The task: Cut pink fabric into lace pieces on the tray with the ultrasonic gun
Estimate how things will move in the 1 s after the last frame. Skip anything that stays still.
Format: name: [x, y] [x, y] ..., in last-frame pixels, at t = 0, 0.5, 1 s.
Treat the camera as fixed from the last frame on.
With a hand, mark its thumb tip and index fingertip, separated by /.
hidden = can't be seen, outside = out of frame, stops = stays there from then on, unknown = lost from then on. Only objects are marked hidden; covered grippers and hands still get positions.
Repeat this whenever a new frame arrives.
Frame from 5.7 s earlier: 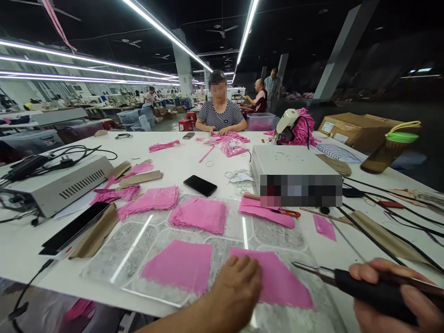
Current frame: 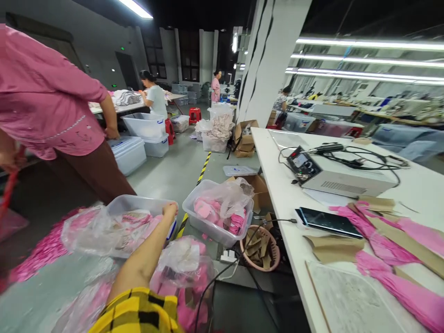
left hand: [201, 193]/[200, 191] outside outside

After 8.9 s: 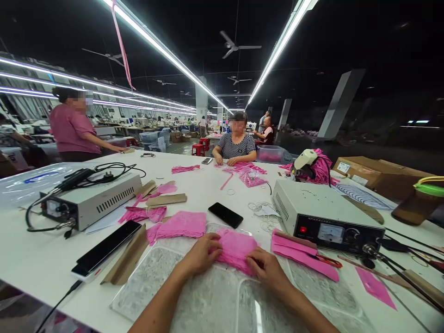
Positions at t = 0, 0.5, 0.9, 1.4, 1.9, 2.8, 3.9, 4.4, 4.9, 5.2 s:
pink lace piece: hidden hidden hidden hidden hidden hidden [230, 242] [232, 232] [234, 233] [236, 230]
left hand: [219, 251]/[222, 257] [211, 242]/[220, 239] [207, 238]/[214, 238] [226, 254]/[227, 252] [222, 236]/[219, 236] [223, 233]/[220, 231] [224, 226]/[221, 223] [229, 219]/[227, 216] [226, 223]/[226, 224] [225, 221]/[227, 222]
right hand: [247, 258]/[246, 266] [257, 258]/[248, 256] [259, 254]/[252, 256] [255, 249]/[250, 251] [259, 264]/[250, 253] [257, 252]/[255, 249] [246, 243]/[247, 249] [242, 231]/[242, 233] [241, 226]/[243, 228] [242, 216]/[244, 217]

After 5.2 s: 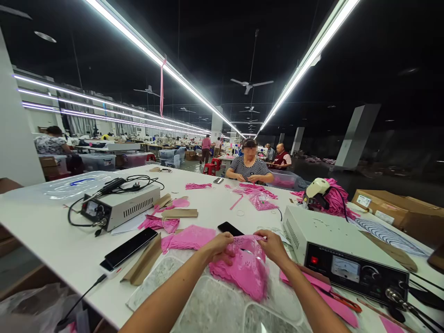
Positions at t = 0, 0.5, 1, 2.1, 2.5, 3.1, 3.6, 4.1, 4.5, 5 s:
pink lace piece: [246, 250] [245, 247] [234, 267] [220, 323] stops
pink lace piece: hidden hidden hidden hidden hidden hidden [241, 268] [244, 268] [252, 267] [301, 312]
left hand: [236, 238]/[236, 240] [238, 236]/[238, 237] [221, 260]/[220, 260] [228, 268]/[228, 264] [226, 267]/[226, 264] [228, 255]/[226, 251] [233, 279]/[231, 262] [233, 255]/[231, 254] [238, 265]/[240, 255] [271, 312]/[278, 298]
right hand: [252, 235]/[254, 237] [253, 234]/[254, 235] [250, 272]/[243, 267] [243, 280]/[240, 279] [246, 277]/[245, 282] [247, 272]/[249, 280] [247, 270]/[248, 277] [246, 267]/[247, 262] [255, 246]/[259, 255] [330, 327]/outside

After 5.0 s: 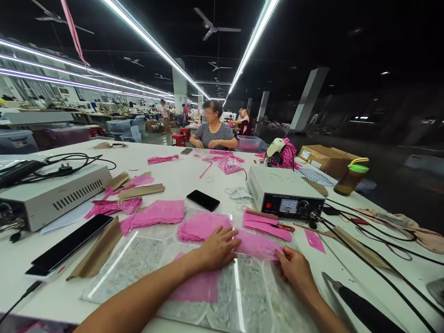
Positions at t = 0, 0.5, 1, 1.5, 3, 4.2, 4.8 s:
pink lace piece: [257, 245] [261, 255] [266, 279] [270, 287] stops
left hand: [233, 255]/[239, 243] [233, 256]/[239, 242] [242, 291]/[239, 294] [242, 282]/[245, 280] [252, 223]/[251, 218] [252, 219]/[251, 215] [253, 215]/[250, 212]
right hand: [274, 251]/[278, 261] [282, 266]/[292, 279] [295, 289]/[307, 305] [301, 284]/[304, 291] [267, 230]/[266, 232] [265, 227]/[264, 228] [261, 222]/[264, 222]

